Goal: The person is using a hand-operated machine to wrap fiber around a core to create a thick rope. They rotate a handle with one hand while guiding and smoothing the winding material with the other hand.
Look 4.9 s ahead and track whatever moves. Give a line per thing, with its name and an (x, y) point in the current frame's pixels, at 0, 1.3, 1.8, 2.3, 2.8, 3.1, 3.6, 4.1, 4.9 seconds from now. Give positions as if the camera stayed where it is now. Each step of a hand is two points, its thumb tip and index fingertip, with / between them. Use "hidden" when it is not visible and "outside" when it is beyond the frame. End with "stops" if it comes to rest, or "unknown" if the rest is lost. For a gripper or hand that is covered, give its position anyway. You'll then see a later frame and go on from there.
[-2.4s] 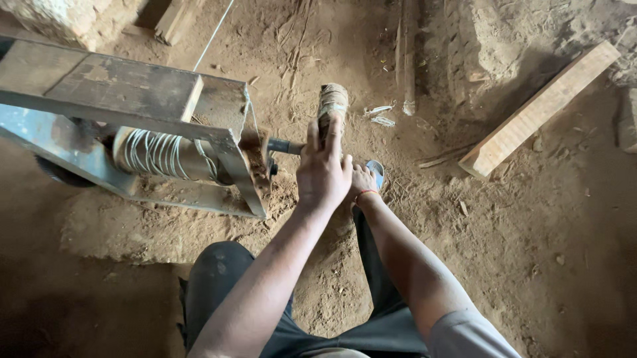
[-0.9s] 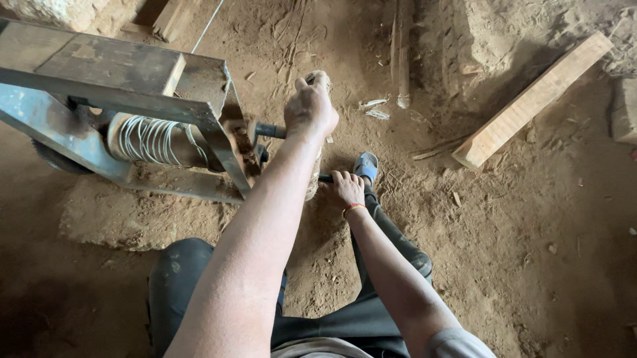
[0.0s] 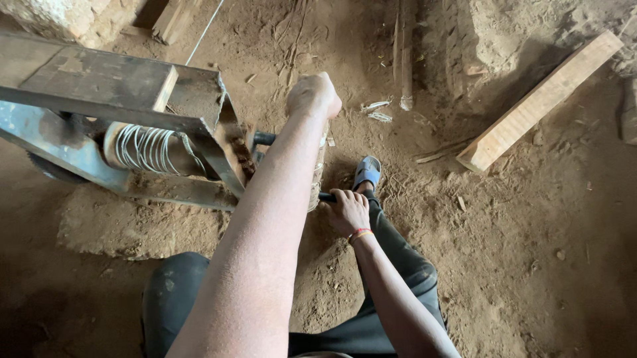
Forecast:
fiber-wrapped handwheel with crank handle: (317, 149) (328, 142) (327, 140) (316, 148) stops
left hand: (325, 103)/(320, 98) (333, 99)/(328, 102) (332, 98)/(330, 100) (319, 83)/(319, 91) (308, 202)/(303, 181) (314, 207)/(311, 190) (319, 218)/(311, 193) (319, 214)/(312, 194) (298, 209)/(313, 191)
right hand: (322, 204)/(332, 190) (315, 171)/(310, 165) (320, 188)/(309, 176) (313, 191)/(306, 180) (308, 189)/(302, 175) (316, 180)/(306, 174) (279, 136)/(301, 97) (303, 109)/(303, 88) (307, 102)/(306, 87)

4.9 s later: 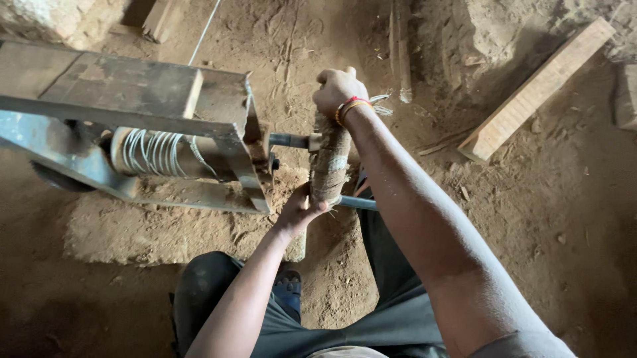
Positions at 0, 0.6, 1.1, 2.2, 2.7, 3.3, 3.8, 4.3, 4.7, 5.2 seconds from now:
left hand: (323, 207)/(331, 187) (333, 217)/(318, 180) (334, 215)/(328, 192) (326, 205)/(329, 181) (326, 203)/(327, 177) (329, 200)/(329, 183) (328, 187)/(325, 174) (335, 222)/(320, 181) (338, 216)/(319, 176) (325, 206)/(315, 169)
right hand: (323, 95)/(320, 80) (323, 96)/(320, 80) (321, 88)/(318, 80) (322, 89)/(321, 88) (321, 68)/(329, 56) (317, 108)/(314, 97) (318, 95)/(309, 92) (319, 91)/(311, 86) (323, 91)/(314, 87) (323, 86)/(313, 87)

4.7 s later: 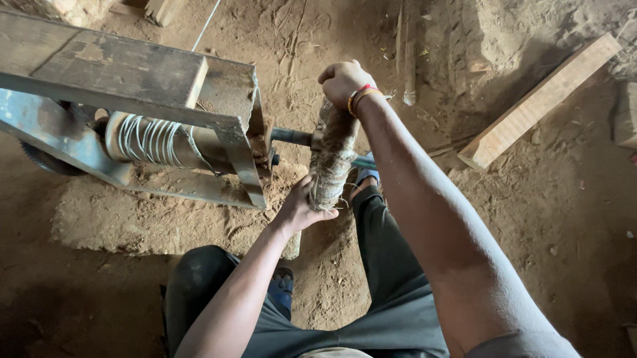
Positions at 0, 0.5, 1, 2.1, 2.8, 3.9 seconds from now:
left hand: (339, 215)/(321, 173) (327, 205)/(318, 165) (320, 196)/(315, 164) (320, 186)/(326, 173) (328, 214)/(321, 189) (331, 216)/(316, 182)
right hand: (330, 86)/(321, 81) (330, 80)/(319, 81) (328, 77)/(321, 76) (357, 90)/(374, 88) (358, 84)/(372, 91) (366, 65)/(376, 75)

